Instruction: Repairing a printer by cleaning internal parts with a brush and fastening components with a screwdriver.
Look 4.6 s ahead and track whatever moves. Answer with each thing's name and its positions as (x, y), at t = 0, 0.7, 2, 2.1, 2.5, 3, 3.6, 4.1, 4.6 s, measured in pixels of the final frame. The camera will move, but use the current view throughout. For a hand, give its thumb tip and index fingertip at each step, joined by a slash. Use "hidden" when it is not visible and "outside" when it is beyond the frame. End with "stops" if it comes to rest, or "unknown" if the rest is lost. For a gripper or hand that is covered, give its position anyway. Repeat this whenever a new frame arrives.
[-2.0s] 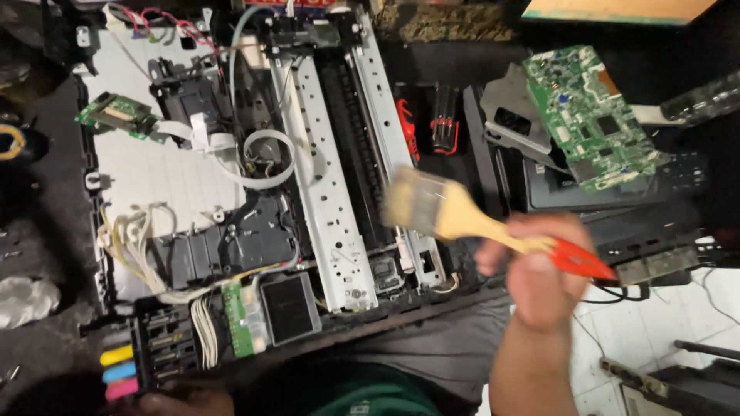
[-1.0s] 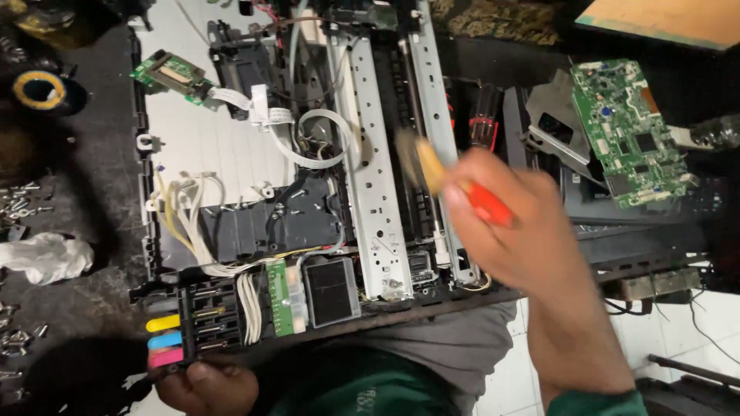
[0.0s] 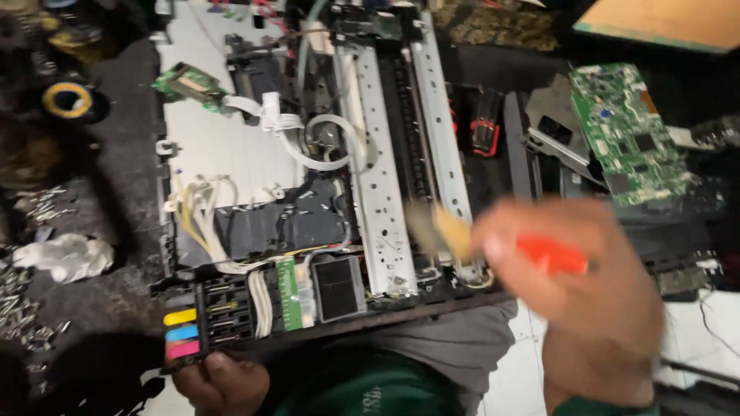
wooden paintbrush with red-tipped handle: (486, 243) (432, 123) (438, 129) (417, 99) (474, 117) (535, 95) (533, 166) (537, 224) (553, 255)
left hand: (221, 347)/(217, 360) (228, 346)/(220, 350) (225, 348)/(222, 355) (225, 348)/(222, 354) (227, 344)/(219, 359) (228, 339)/(222, 356) (235, 334)/(223, 355) unknown
right hand: (491, 232)/(483, 257) (440, 139)/(434, 144) (403, 138)/(397, 150) (393, 107)/(383, 115) (446, 128)/(428, 129) (498, 102)/(498, 87) (511, 164)/(499, 160) (513, 223)/(502, 213) (529, 256)/(519, 227)

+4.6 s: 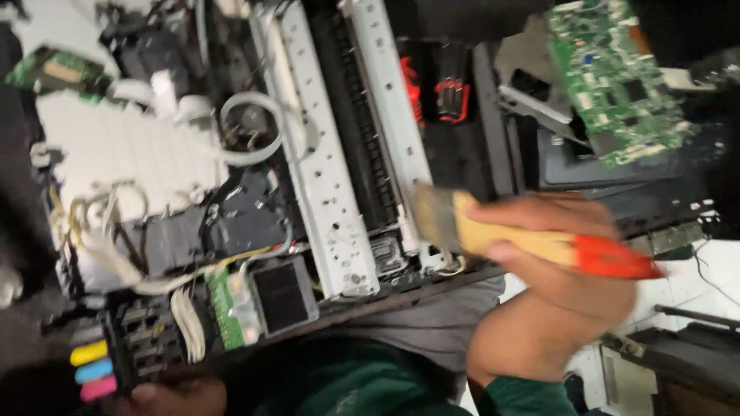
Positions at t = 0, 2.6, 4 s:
wooden paintbrush with red-tipped handle: (520, 240) (508, 271) (390, 170)
left hand: (160, 363)/(146, 387) (107, 308)/(88, 341) (172, 372)/(156, 383)
right hand: (493, 244)/(481, 209) (446, 267)/(483, 234) (368, 169)/(364, 160)

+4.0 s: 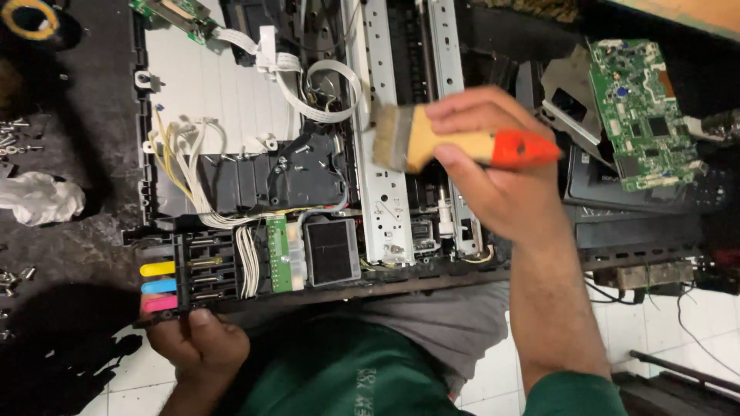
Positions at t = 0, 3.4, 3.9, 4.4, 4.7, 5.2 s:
wooden paintbrush with red-tipped handle: (460, 144) outside outside (434, 75) (729, 145) (537, 169)
right hand: (440, 141)/(438, 132) outside (400, 8)/(412, 49) (432, 72)/(417, 67) (688, 131)/(669, 135) (511, 164)/(525, 125)

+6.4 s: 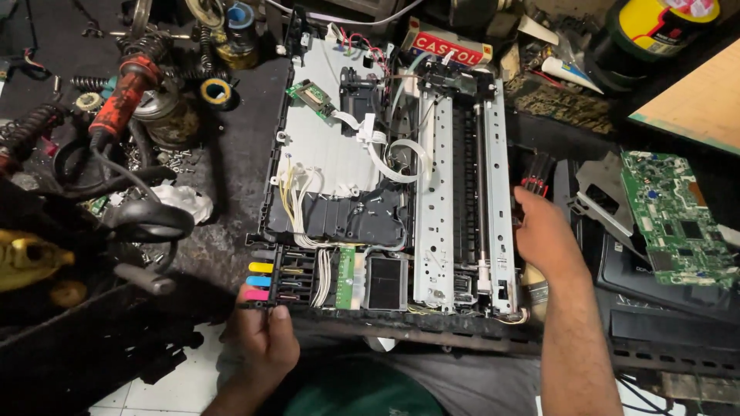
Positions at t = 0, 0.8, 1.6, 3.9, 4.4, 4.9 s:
long screwdriver with red handle: hidden (518, 179) (679, 278) hidden (636, 275) (684, 290)
left hand: (280, 312)/(254, 280) (281, 307)/(264, 271) (311, 221)/(330, 204) (319, 199)/(328, 185) (335, 191)/(334, 192) (341, 182)/(328, 182)
right hand: (519, 226)/(496, 204) (524, 220)/(524, 184) outside/(731, 255) unknown

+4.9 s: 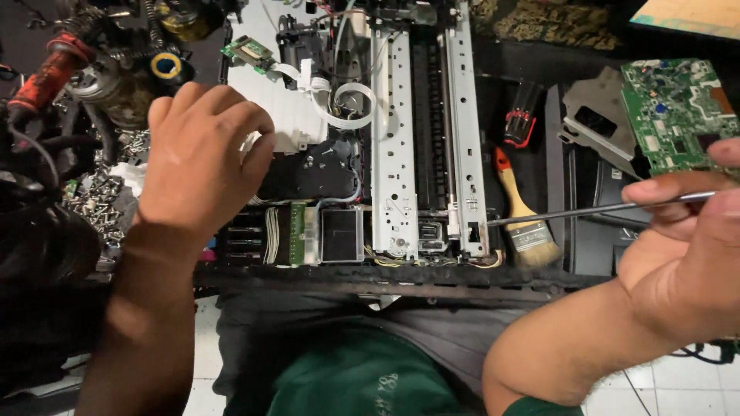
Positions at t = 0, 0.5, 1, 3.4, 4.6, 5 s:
long screwdriver with red handle: (659, 202) (668, 239) (666, 281) (619, 255) outside (565, 252)
left hand: (276, 134)/(265, 136) (391, 253)/(383, 247) (425, 263)/(420, 255) (284, 157)/(283, 157) (496, 259)/(489, 243) (472, 218)/(463, 240)
right hand: (732, 191)/(723, 163) outside outside (736, 290)/(703, 297) (706, 305)/outside (469, 255)/(489, 248)

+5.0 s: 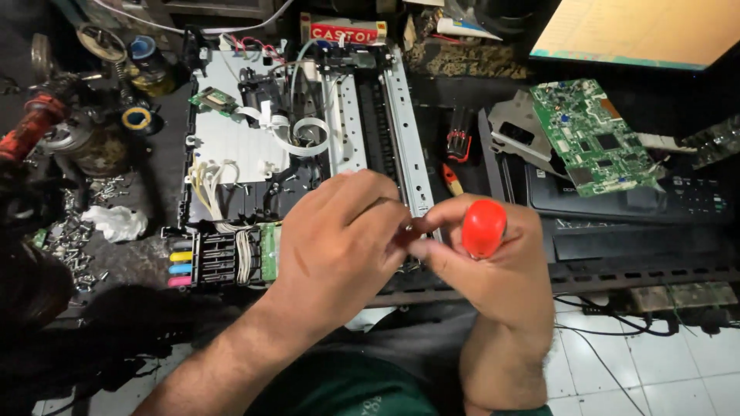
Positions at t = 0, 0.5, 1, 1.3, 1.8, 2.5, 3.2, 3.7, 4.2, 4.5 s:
long screwdriver with red handle: (482, 228) (503, 243) (561, 249) (507, 251) (449, 248) (440, 245) (442, 242) (442, 244) (440, 245) (443, 250)
left hand: (403, 207)/(396, 224) (454, 223)/(434, 238) (412, 263)/(421, 197) (425, 259)/(408, 195) (420, 249)/(403, 188) (421, 247)/(401, 188) (420, 260)/(403, 191) (420, 260)/(403, 189) (424, 253)/(402, 190) (420, 250)/(402, 190)
right hand: (410, 242)/(424, 234) (470, 245)/(463, 240) (509, 247)/(511, 247) (477, 248)/(476, 239) (467, 249)/(441, 252) (475, 252)/(462, 259) (463, 251)/(454, 259) (471, 252)/(458, 259) (470, 252)/(457, 256) (475, 256)/(453, 257)

